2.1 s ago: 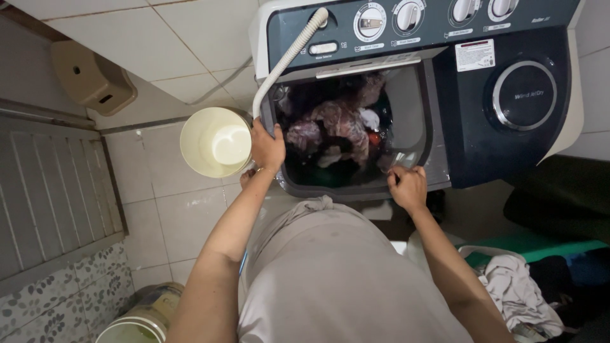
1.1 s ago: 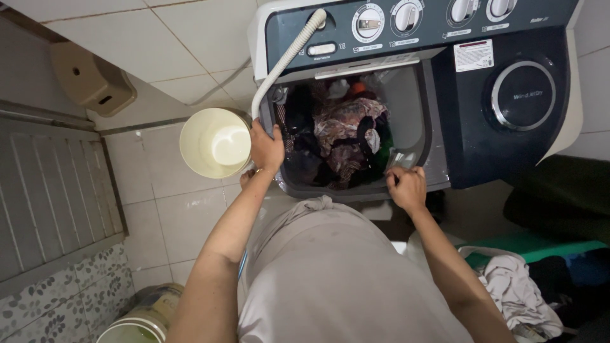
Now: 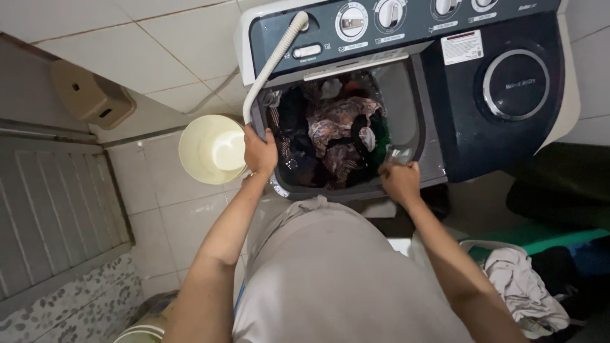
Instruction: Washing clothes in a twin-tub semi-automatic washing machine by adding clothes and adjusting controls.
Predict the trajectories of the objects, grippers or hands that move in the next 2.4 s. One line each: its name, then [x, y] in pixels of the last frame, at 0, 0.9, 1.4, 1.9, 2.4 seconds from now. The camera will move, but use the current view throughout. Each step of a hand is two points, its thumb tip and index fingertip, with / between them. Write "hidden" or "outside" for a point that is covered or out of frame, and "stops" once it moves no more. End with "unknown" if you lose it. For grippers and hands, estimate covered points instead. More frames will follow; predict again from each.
pink-brown patterned garment: [337, 120] [352, 123] [370, 99] [370, 99] hidden
right hand: [384, 172]/[381, 172] [381, 149]/[384, 126] [430, 104]/[434, 70] [344, 173]/[335, 159] [329, 187]/[326, 180]

